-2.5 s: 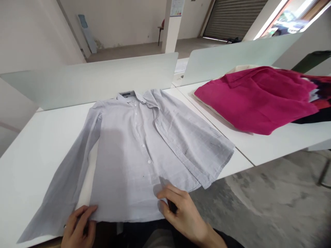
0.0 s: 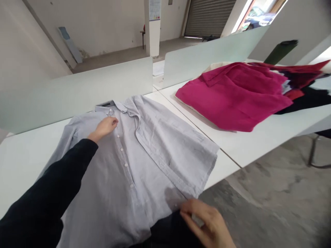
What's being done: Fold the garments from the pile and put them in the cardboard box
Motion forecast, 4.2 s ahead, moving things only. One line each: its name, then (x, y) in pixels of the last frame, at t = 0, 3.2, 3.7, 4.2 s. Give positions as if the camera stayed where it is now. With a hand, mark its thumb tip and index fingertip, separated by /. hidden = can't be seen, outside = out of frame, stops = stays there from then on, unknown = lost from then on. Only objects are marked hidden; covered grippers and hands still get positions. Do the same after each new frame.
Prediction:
light grey button-up shirt: (132, 169) (128, 172) (128, 169) (123, 170)
left hand: (116, 123)/(118, 123) (114, 115)/(112, 118) (116, 119)/(114, 117) (111, 118)/(107, 114)

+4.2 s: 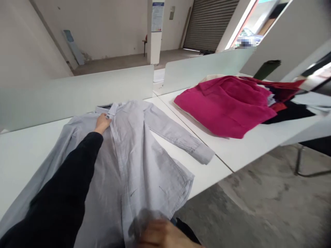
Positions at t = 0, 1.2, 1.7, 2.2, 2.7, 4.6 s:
light grey button-up shirt: (119, 172) (123, 170) (120, 165) (120, 164) (120, 168) (124, 174)
left hand: (110, 119)/(107, 115) (120, 128)/(119, 122) outside (131, 239)/(128, 239) (129, 242)/(136, 239) (81, 214)/(86, 194)

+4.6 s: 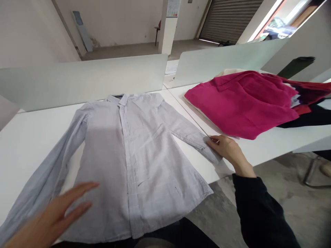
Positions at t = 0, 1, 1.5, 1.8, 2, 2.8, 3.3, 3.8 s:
light grey button-up shirt: (128, 162) (130, 150) (129, 151) (130, 154) (129, 155) (131, 156) stops
left hand: (91, 191)/(95, 175) (129, 109)/(130, 105) (162, 123)/(158, 114) (162, 122)/(158, 114) (146, 113)/(144, 106) (103, 121)/(102, 118) (95, 116)/(92, 111) unknown
right hand: (206, 141)/(208, 140) (258, 84)/(268, 84) (264, 69)/(256, 74) unknown

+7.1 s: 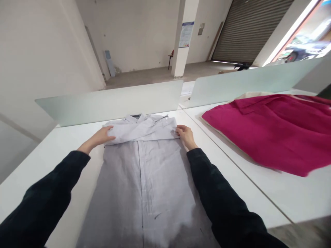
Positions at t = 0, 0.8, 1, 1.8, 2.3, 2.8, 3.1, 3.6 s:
left hand: (115, 136)/(114, 126) (106, 145)/(105, 138) (106, 146)/(110, 142) (106, 148)/(110, 143) (113, 132)/(112, 129) (115, 136)/(112, 132) (95, 174)/(97, 166) outside
right hand: (177, 128)/(176, 126) (174, 114)/(172, 108) (184, 130)/(180, 128) (173, 120)/(173, 119) (176, 123)/(172, 118) (177, 127)/(177, 120) (195, 181)/(188, 176) outside

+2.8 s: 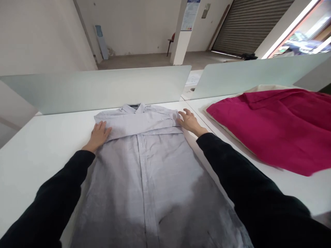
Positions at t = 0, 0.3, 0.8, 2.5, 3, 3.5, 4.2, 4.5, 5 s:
light grey button-up shirt: (145, 171) (146, 181) (146, 181) (152, 213) (152, 215) (152, 217) (140, 158) (139, 140) (139, 143)
left hand: (109, 129)/(105, 123) (86, 175)/(88, 163) outside unknown
right hand: (178, 120)/(178, 113) (200, 181)/(191, 174) outside outside unknown

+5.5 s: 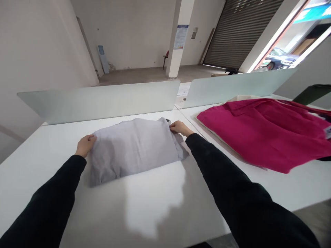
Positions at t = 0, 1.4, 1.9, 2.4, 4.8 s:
light grey button-up shirt: (137, 148) (138, 147) (138, 148) (137, 156) (143, 172)
left hand: (97, 137)/(95, 137) (93, 174)/(92, 178) (80, 180)/(82, 178) (84, 181)/(78, 195) (96, 189)/(98, 179)
right hand: (172, 130)/(168, 130) (188, 155)/(188, 157) (199, 155)/(197, 154) (191, 154)/(198, 161) unknown

